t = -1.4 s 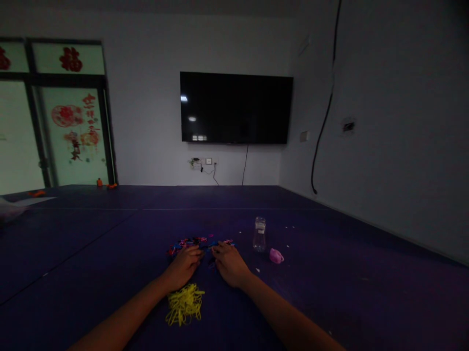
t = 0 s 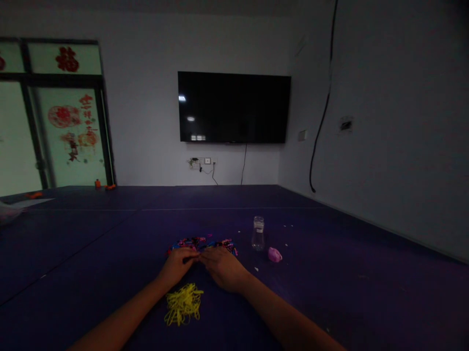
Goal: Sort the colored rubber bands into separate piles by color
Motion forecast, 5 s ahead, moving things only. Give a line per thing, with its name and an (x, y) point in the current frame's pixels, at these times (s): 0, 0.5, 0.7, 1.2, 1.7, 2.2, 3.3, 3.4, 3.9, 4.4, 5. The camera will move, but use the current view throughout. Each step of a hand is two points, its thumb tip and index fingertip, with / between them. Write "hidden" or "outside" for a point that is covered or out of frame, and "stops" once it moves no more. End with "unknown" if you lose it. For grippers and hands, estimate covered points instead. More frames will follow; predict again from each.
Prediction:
yellow rubber band: (199, 256) (189, 283) (189, 283) hidden hidden hidden hidden hidden hidden hidden hidden
left hand: (197, 259)/(203, 258) (191, 284)/(191, 286) (193, 281)/(187, 287) (199, 259)/(206, 254) (197, 263)/(207, 256) (197, 260)/(202, 254) (207, 262)/(212, 248) (208, 260)/(214, 249) (196, 251)/(199, 254) (192, 257)/(200, 255) (184, 288)/(192, 279)
right hand: (206, 268)/(196, 261) (212, 259)/(202, 253) (218, 253)/(209, 246) (210, 261)/(206, 249) (210, 262)/(202, 256) (208, 263)/(206, 250) (210, 260)/(207, 250) (214, 257)/(209, 248) (219, 252)/(212, 247) (236, 246)/(229, 240) (235, 246)/(226, 241)

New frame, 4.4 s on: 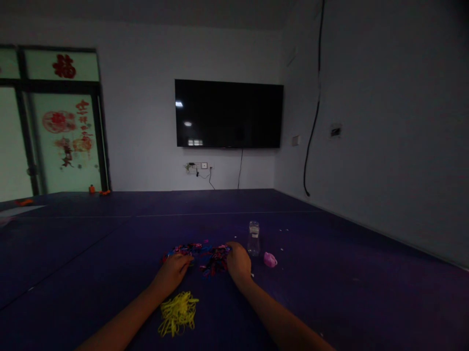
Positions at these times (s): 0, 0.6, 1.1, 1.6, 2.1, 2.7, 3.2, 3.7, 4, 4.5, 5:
left hand: (187, 264)/(195, 262) (179, 296)/(187, 287) (195, 263)/(199, 264) (200, 274)/(210, 267) (194, 263)/(196, 255) (197, 268)/(202, 258) (199, 272)/(208, 258) (198, 269)/(202, 259) (198, 271)/(203, 258) (195, 266)/(198, 259) (194, 268)/(198, 265)
right hand: (233, 252)/(225, 245) (232, 251)/(222, 246) (223, 262)/(209, 256) (217, 263)/(214, 266) (214, 267)/(209, 275) (207, 272)/(199, 265) (215, 258)/(212, 252) (206, 268)/(202, 259) (206, 270)/(197, 264) (211, 261)/(211, 265) (206, 268)/(201, 269)

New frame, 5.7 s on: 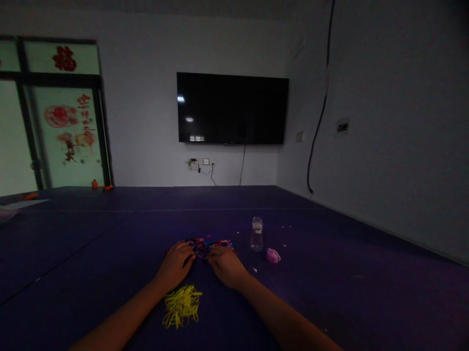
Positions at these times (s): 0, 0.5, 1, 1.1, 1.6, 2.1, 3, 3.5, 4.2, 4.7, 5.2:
yellow rubber band: hidden hidden hidden hidden (198, 257) (196, 258) (188, 288) hidden hidden hidden hidden
left hand: (194, 257)/(198, 256) (195, 262)/(200, 257) (196, 258)/(203, 254) (194, 256)/(201, 253) (193, 256)/(197, 252) (192, 260)/(204, 254) (184, 294)/(189, 290) (192, 256)/(191, 262) (193, 258)/(192, 263) (194, 259)/(196, 257) (193, 259)/(194, 265)
right hand: (210, 261)/(209, 267) (210, 261)/(208, 266) (211, 258)/(206, 259) (211, 258)/(206, 260) (206, 264)/(200, 260) (201, 274)/(193, 265) (228, 250)/(221, 237) (213, 258)/(209, 249) (214, 255)/(211, 254) (201, 273)/(193, 260) (209, 257)/(202, 251)

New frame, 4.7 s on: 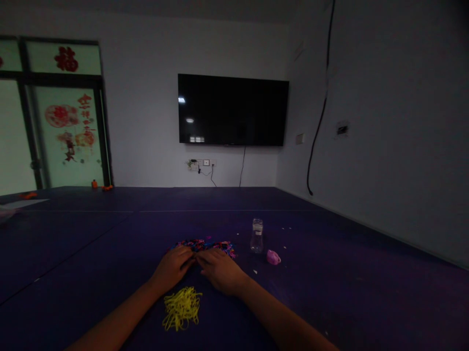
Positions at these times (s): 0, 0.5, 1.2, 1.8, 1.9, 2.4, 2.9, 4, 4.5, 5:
yellow rubber band: hidden hidden hidden hidden hidden hidden hidden (218, 250) (219, 253) (204, 257)
left hand: (194, 260)/(197, 258) (194, 260)/(195, 266) (200, 272)/(207, 272) (199, 267)/(207, 267) (197, 264)/(204, 264) (196, 263)/(202, 263) (200, 270)/(205, 272) (193, 262)/(197, 263) (194, 262)/(197, 264) (201, 263)/(203, 258)
right hand: (202, 275)/(193, 262) (210, 258)/(203, 252) (236, 247)/(233, 255) (235, 246)/(231, 255) (235, 245)/(230, 252) (228, 246)/(222, 249) (227, 249)/(223, 246) (220, 256)/(216, 259) (223, 255)/(217, 257) (207, 265)/(202, 265)

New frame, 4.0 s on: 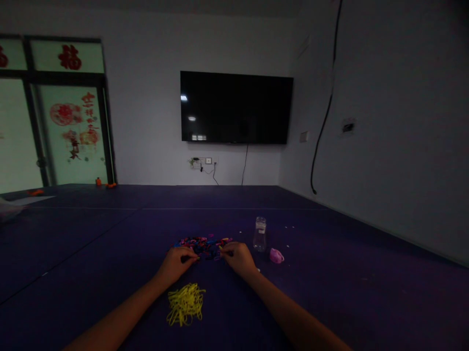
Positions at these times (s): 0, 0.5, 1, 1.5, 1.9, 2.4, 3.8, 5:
yellow rubber band: (198, 258) (199, 259) (205, 255) (204, 262) (202, 261) (194, 276) hidden hidden
yellow rubber band: (221, 249) (222, 252) (207, 255) (203, 262) (199, 268) (194, 276) hidden hidden
left hand: (195, 259)/(200, 261) (197, 260)/(200, 261) (204, 261)/(205, 256) (201, 265)/(205, 261) (200, 265)/(204, 261) (193, 273)/(197, 268) (192, 254)/(192, 260) (193, 256)/(193, 263)
right hand: (222, 255)/(218, 257) (225, 254)/(219, 255) (210, 263)/(205, 263) (206, 271)/(201, 270) (207, 273)/(198, 271) (207, 264)/(202, 259) (225, 247)/(221, 248) (224, 248)/(221, 246)

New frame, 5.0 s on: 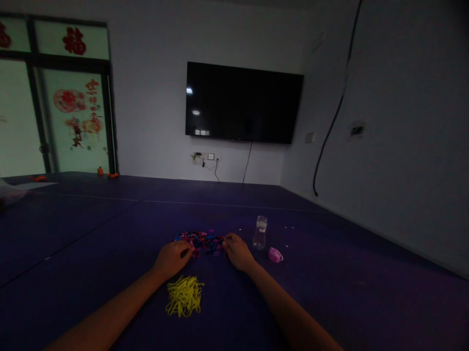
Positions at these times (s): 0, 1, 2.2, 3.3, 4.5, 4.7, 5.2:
yellow rubber band: hidden hidden hidden hidden (226, 239) (226, 238) (196, 254)
right hand: (224, 243)/(220, 242) (224, 242)/(222, 243) (229, 236)/(225, 241) (228, 238)/(225, 244) (230, 237)/(227, 242) (231, 236)/(226, 240) (200, 274)/(193, 260)

